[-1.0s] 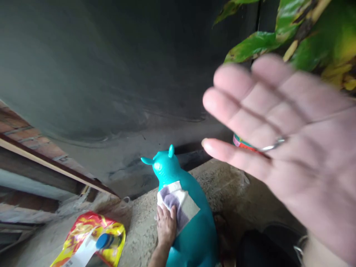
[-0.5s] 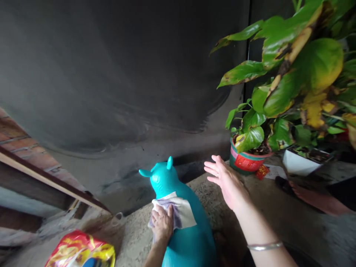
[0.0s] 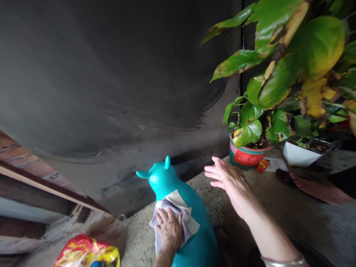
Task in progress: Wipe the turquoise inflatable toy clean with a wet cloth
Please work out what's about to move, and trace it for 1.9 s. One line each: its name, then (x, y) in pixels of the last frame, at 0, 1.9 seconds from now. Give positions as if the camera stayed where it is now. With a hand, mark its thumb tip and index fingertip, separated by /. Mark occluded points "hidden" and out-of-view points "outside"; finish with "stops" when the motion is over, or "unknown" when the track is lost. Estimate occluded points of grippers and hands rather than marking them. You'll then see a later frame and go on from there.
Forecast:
white and purple cloth: (175, 217) (199, 222)
left hand: (178, 215)/(167, 210) (218, 238)/(216, 220)
right hand: (217, 160)/(212, 159) (210, 187)/(210, 169)

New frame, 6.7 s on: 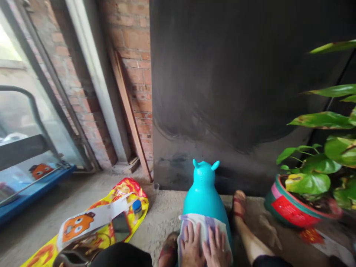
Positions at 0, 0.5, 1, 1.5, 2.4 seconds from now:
white and purple cloth: (204, 234) (204, 206) (205, 213) (206, 226) (206, 228)
left hand: (200, 246)/(197, 226) (199, 207)/(200, 196) (200, 221)/(200, 209) (202, 240)/(201, 223) (203, 241)/(202, 222)

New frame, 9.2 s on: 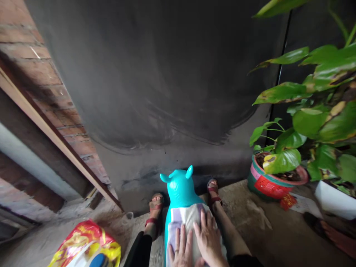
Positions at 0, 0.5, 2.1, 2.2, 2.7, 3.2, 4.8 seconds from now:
white and purple cloth: (191, 225) (189, 233) (189, 236) (183, 221) (182, 249) outside outside
left hand: (197, 245)/(191, 229) (189, 249)/(184, 236) (180, 234)/(175, 223) (178, 236)/(173, 225) outside outside/(257, 244) outside
right hand: (198, 221)/(202, 208) (191, 228)/(191, 213) (188, 241)/(186, 223) (184, 236)/(182, 218) outside/(190, 261) outside outside

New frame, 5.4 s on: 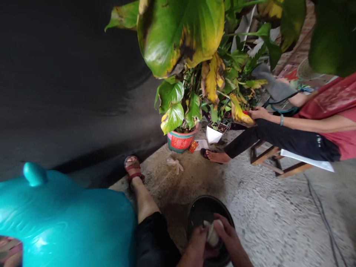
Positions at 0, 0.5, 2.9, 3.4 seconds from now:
left hand: (209, 222)/(212, 226) (211, 223)/(197, 215) unknown
right hand: (216, 223)/(213, 222) (211, 219)/(208, 214) (217, 208)/(215, 226) (213, 209)/(214, 225)

